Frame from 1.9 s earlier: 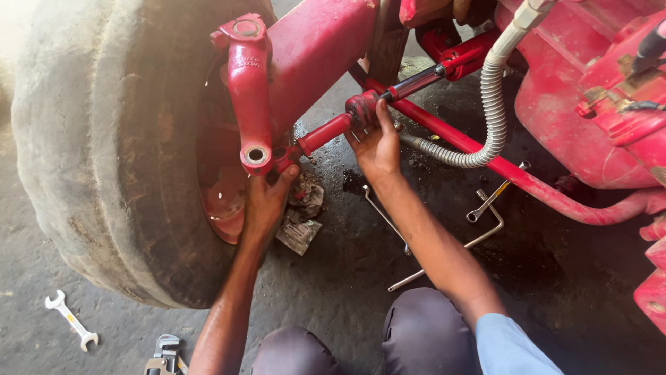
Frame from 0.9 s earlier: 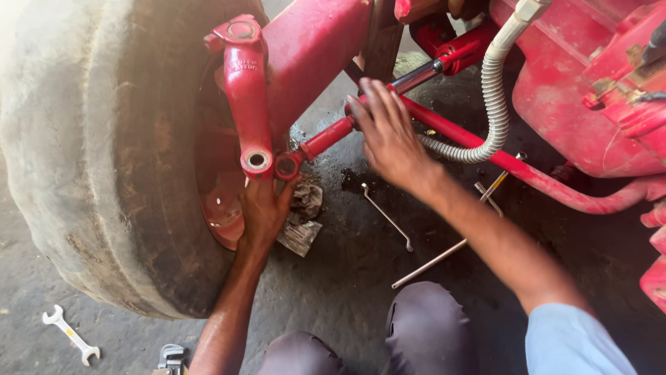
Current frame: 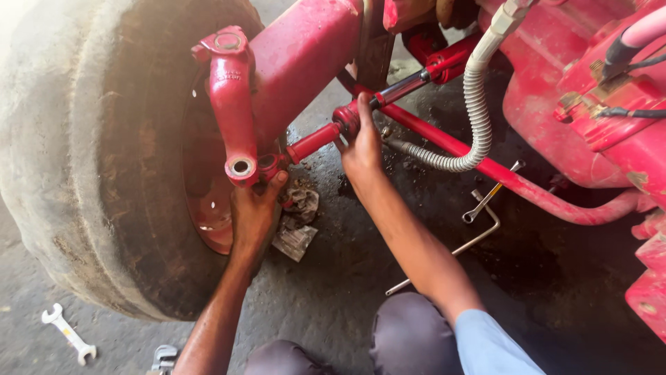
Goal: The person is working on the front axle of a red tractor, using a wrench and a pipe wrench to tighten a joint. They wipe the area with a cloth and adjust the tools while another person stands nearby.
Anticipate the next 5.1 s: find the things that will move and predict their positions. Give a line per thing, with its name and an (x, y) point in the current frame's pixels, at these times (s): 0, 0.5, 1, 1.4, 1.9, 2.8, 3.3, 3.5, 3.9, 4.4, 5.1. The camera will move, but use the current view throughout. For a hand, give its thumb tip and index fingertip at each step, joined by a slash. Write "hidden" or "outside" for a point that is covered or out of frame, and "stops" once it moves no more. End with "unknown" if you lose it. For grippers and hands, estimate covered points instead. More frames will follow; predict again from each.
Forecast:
red steering rod with ball joint: (336, 128) (337, 123) (333, 126) (335, 120) (340, 123) (342, 127) (342, 124) (342, 127) (342, 124) (347, 120) (341, 127)
left hand: (284, 174)/(274, 164) (284, 175)/(270, 164) (279, 175)/(266, 166) (281, 167)/(270, 158) (288, 175)/(279, 163) (289, 180)/(273, 157) (288, 173)/(282, 165) (288, 169)/(278, 156) (287, 166)/(281, 158) (291, 165)/(285, 161) (299, 189)/(280, 168)
right hand: (367, 99)/(354, 102) (367, 99)/(354, 95) (364, 103)/(353, 98) (361, 95)/(353, 91) (365, 93)/(359, 91) (370, 97)/(361, 93) (370, 98)/(364, 92) (372, 98)/(363, 97) (373, 106)/(356, 93) (387, 106)/(349, 101) (318, 142)/(305, 145)

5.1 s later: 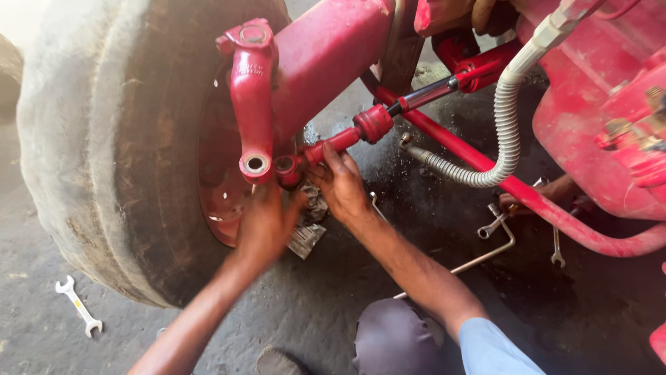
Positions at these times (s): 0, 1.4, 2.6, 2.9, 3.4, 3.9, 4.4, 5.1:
red steering rod with ball joint: (357, 132) (375, 137) (365, 139) stops
left hand: (305, 192)/(289, 168) (388, 145)/(392, 100) (400, 138)/(384, 135) (403, 145)/(389, 100) (385, 134)/(397, 96) (383, 139)/(400, 96) (389, 144)/(383, 134) (401, 136)/(387, 122)
right hand: (332, 145)/(318, 147) (345, 144)/(335, 155) (337, 131)/(335, 143) (350, 140)/(346, 130) (340, 125)/(334, 138) (337, 128)/(334, 147) (340, 134)/(338, 147) (343, 135)/(343, 148)

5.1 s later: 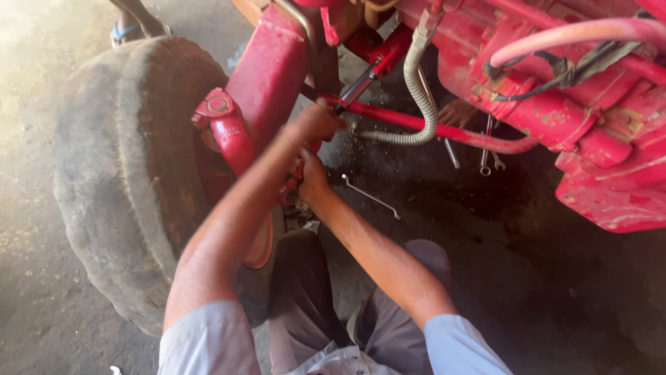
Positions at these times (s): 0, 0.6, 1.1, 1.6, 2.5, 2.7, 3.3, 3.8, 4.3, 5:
dirty grey cloth rag: (297, 213) (297, 213) (297, 213) (297, 213) (297, 213) (297, 213) (287, 208) (284, 221) (309, 158) (203, 64)
left hand: (342, 125)/(327, 117) (339, 120)/(329, 125) (340, 129)/(331, 111) (339, 127)/(324, 108) (354, 137)/(328, 100) (281, 240)/(279, 227) (283, 209)/(283, 203) (242, 232)/(267, 209) (325, 152)/(307, 126) (178, 39)/(188, 38)
right hand: (296, 146)/(302, 156) (296, 152)/(301, 159) (294, 152)/(301, 158) (294, 150)/(299, 159) (290, 159)/(295, 165) (293, 167)/(295, 169) (289, 173)/(287, 172) (300, 155)/(292, 157) (306, 152)/(297, 153) (290, 165)/(290, 166)

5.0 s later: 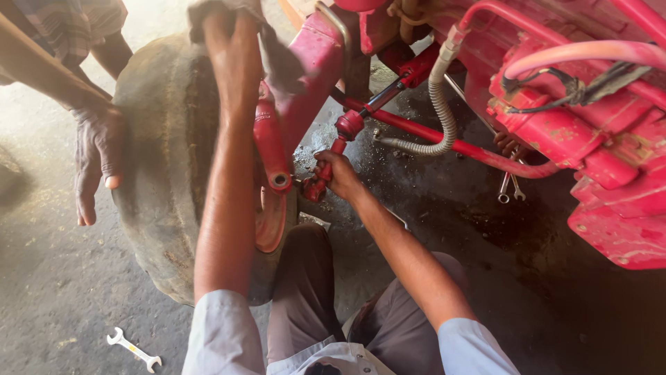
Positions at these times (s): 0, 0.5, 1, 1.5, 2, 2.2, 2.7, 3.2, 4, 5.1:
dirty grey cloth rag: (265, 44) (348, 121) (369, 119) (361, 127) (366, 123) (353, 116) (315, 86) (310, 103) (370, 140) (366, 141)
left hand: (253, 16)/(260, 17) (363, 117)/(355, 119) (372, 129)/(363, 109) (366, 126)/(360, 104) (356, 140)/(349, 123) (357, 97)/(366, 96) (320, 48)/(322, 44) (305, 57)/(303, 54) (370, 127)/(363, 99) (375, 134)/(360, 111)

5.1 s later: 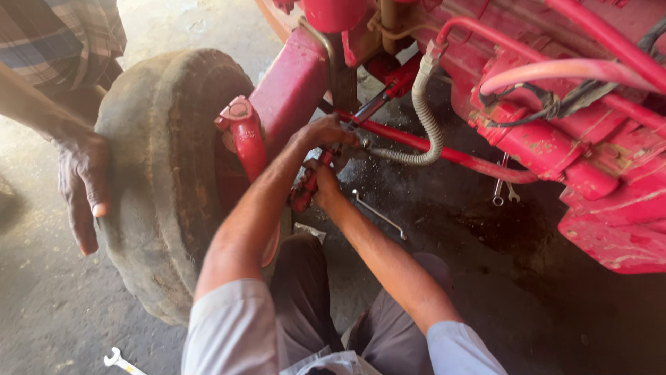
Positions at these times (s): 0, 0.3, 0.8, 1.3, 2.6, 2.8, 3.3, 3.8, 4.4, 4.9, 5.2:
dirty grey cloth rag: (347, 149) (348, 154) (345, 152) (342, 152) (336, 147) (330, 144) (342, 143) (338, 141) (325, 129) (318, 128) (337, 144)
left hand: (354, 142)/(339, 119) (348, 143)/(338, 118) (351, 142)/(345, 111) (351, 139)/(346, 114) (350, 140)/(336, 113) (351, 137)/(341, 139) (353, 145)/(349, 141) (352, 140)/(346, 129) (349, 129)/(339, 116) (352, 123)/(338, 112) (359, 138)/(350, 131)
right hand: (308, 161)/(307, 165) (306, 163)/(307, 166) (305, 159)/(306, 161) (306, 158)/(306, 155) (302, 164)/(304, 164) (310, 161)/(312, 162) (307, 165)/(308, 162) (305, 163)/(306, 156) (314, 155)/(314, 148) (315, 156)/(316, 151) (309, 160)/(313, 157)

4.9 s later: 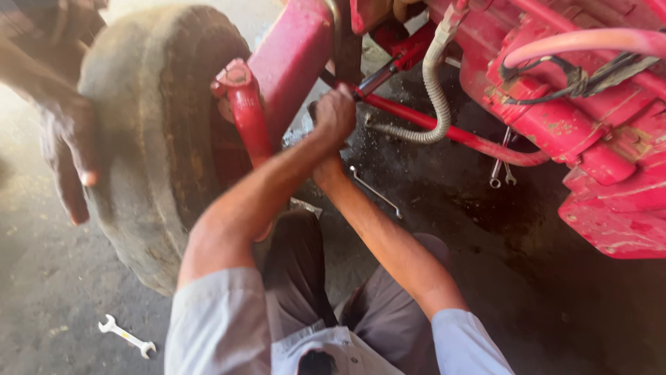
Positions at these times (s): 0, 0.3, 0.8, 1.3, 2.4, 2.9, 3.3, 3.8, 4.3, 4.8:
red steering rod with ball joint: (329, 127) (323, 134) (321, 139) (333, 124) (324, 128) (328, 128) (330, 125) (328, 128) (325, 129) (329, 133)
dirty grey cloth rag: (316, 110) (335, 128) (329, 133) (317, 123) (351, 152) (317, 107) (322, 94) (318, 105) (325, 116) (325, 117)
left hand: (351, 106)/(338, 94) (358, 123)/(349, 115) (349, 127)/(337, 118) (340, 150)/(330, 114) (326, 160)/(307, 139) (317, 158)/(310, 147) (317, 157)/(309, 149) (315, 157)/(310, 148) (314, 161)/(308, 156) (315, 158)/(309, 154)
right hand: (312, 140)/(314, 135) (305, 143)/(310, 140) (302, 147)/(307, 143) (318, 139)/(313, 141) (359, 141)/(352, 139) (342, 107)/(336, 104) (349, 102)/(341, 100) (342, 101)/(341, 103) (336, 103)/(336, 104) (341, 103)/(337, 104)

